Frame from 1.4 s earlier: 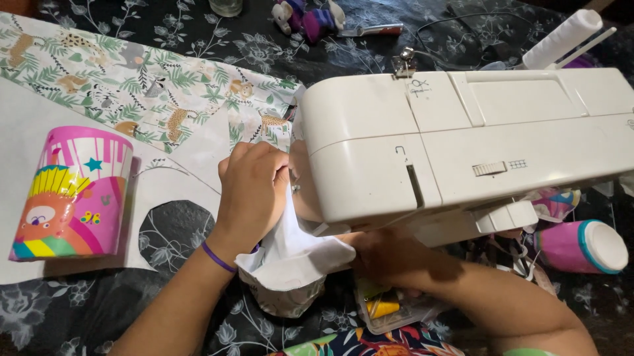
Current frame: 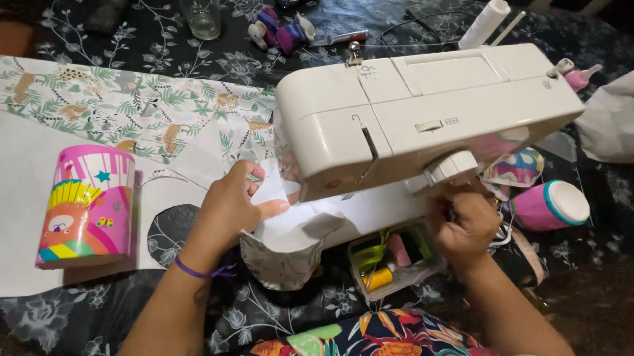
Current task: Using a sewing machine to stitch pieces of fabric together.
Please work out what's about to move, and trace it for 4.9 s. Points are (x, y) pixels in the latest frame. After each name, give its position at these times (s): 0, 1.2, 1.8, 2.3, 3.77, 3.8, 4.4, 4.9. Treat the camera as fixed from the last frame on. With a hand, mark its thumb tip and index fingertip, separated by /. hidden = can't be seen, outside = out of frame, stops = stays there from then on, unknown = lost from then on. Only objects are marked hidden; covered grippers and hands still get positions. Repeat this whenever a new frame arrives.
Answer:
leaf-print fabric pouch with white reverse: (285, 240) (285, 241) (281, 247) (282, 242) (304, 252) (304, 254) (295, 249) (292, 242)
left hand: (280, 204)/(257, 179) (281, 232)/(267, 215) (279, 236)/(269, 214) (279, 236)/(270, 214) (303, 243)/(288, 221) (303, 243)/(290, 222) (294, 227)/(287, 202) (291, 211)/(278, 211)
right hand: (435, 198)/(439, 204) (443, 194)/(443, 186) (357, 195)/(366, 196) (352, 180)/(360, 189) (374, 245)/(367, 207) (365, 243)/(356, 208) (342, 231)/(343, 226) (330, 222)/(339, 217)

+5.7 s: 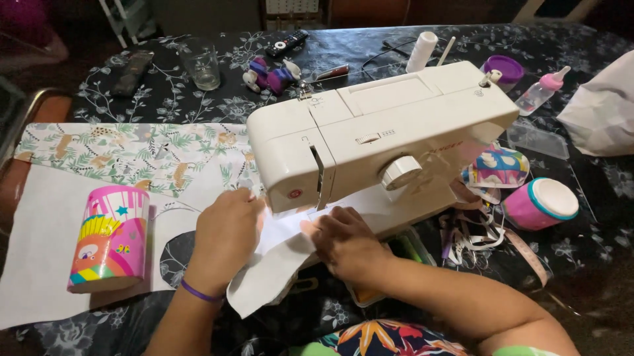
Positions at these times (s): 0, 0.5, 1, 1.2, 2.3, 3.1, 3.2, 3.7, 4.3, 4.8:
leaf-print fabric pouch with white reverse: (272, 259) (282, 259) (282, 256) (281, 256) (284, 260) (278, 255) (277, 256) (272, 265) (272, 273) (275, 272)
left hand: (255, 216)/(258, 215) (283, 223)/(273, 220) (270, 211)/(267, 220) (266, 210)/(265, 219) (271, 218)/(268, 228) (265, 207)/(265, 217) (267, 206)/(265, 217) (256, 214)/(261, 228) (282, 219)/(276, 218) (297, 213)/(273, 210)
right hand: (311, 246)/(320, 241) (319, 234)/(326, 230) (321, 233)/(323, 228) (317, 232)/(322, 228) (318, 229)/(326, 233) (311, 235)/(324, 236) (304, 234)/(321, 236) (308, 246)/(306, 239) (376, 249)/(368, 223) (488, 111)/(490, 87)

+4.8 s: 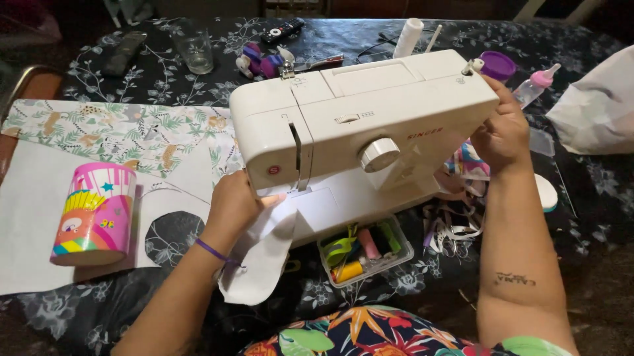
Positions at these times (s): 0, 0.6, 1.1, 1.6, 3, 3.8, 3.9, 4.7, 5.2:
leaf-print fabric pouch with white reverse: (261, 252) (268, 263) (272, 280) (252, 341) (227, 352) (219, 345) (219, 345) (207, 316) (242, 296)
yellow-green thread snips: (291, 266) (291, 266) (291, 266) (291, 266) (284, 283) (254, 285) (255, 285) hidden hidden
left hand: (284, 196)/(261, 193) (255, 209)/(260, 205) (264, 221)/(268, 231) (238, 296)/(238, 307) (234, 301)/(247, 273) (231, 300)/(245, 268) (232, 300)/(245, 267) (192, 267)/(187, 230) (215, 341)/(198, 302)
right hand: (474, 100)/(478, 77) (474, 72)/(462, 81) (476, 117)/(485, 81) (470, 116)/(476, 77) (298, 291)/(299, 283) (260, 282)/(279, 303) (260, 282)/(280, 303) (245, 351)/(227, 353) (266, 340)/(260, 330)

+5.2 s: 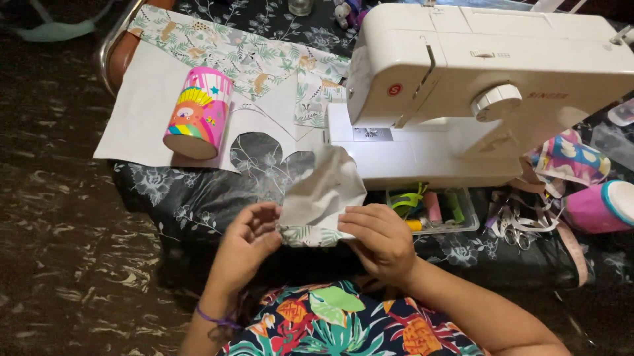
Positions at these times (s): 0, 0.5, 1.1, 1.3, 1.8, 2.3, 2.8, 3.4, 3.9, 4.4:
leaf-print fabric pouch with white reverse: (319, 203) (340, 234) (342, 270) (346, 264) (354, 265) (351, 269) (326, 289) (336, 278) (343, 239) (343, 226)
left hand: (283, 237)/(272, 203) (303, 248)/(292, 231) (342, 295)/(331, 207) (344, 286)/(344, 218) (357, 306)/(369, 236) (342, 300)/(344, 231) (290, 264)/(298, 257) (305, 262)/(327, 259) (328, 253)/(346, 236) (326, 249)/(342, 240)
right hand: (342, 238)/(336, 229) (386, 246)/(368, 248) (401, 342)/(389, 329) (406, 327)/(366, 311) (364, 302)/(375, 294) (371, 231)/(359, 176) (393, 294)/(388, 282) (363, 315)/(358, 289) (321, 246)/(312, 234) (317, 231)/(310, 217)

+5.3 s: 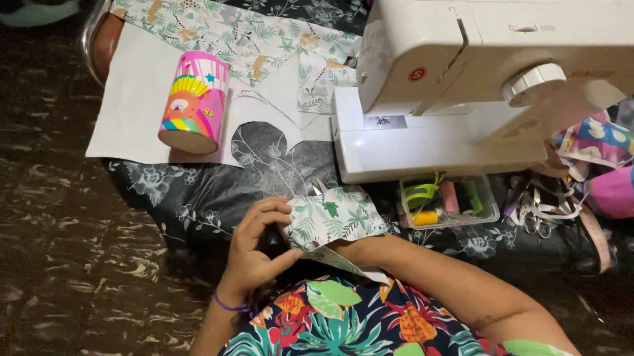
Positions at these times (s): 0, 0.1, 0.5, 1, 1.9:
white sewing machine extension tray: (388, 156) (388, 156) (388, 156) (388, 156) (284, 130)
left hand: (302, 248)/(290, 223) (290, 240)/(283, 224) (279, 230)/(278, 212) (318, 148)/(302, 129) (250, 128)/(247, 113)
right hand: (325, 250)/(316, 227) (326, 253)/(317, 229) (333, 261)/(326, 236) (419, 177)/(420, 153) (416, 177)/(418, 138)

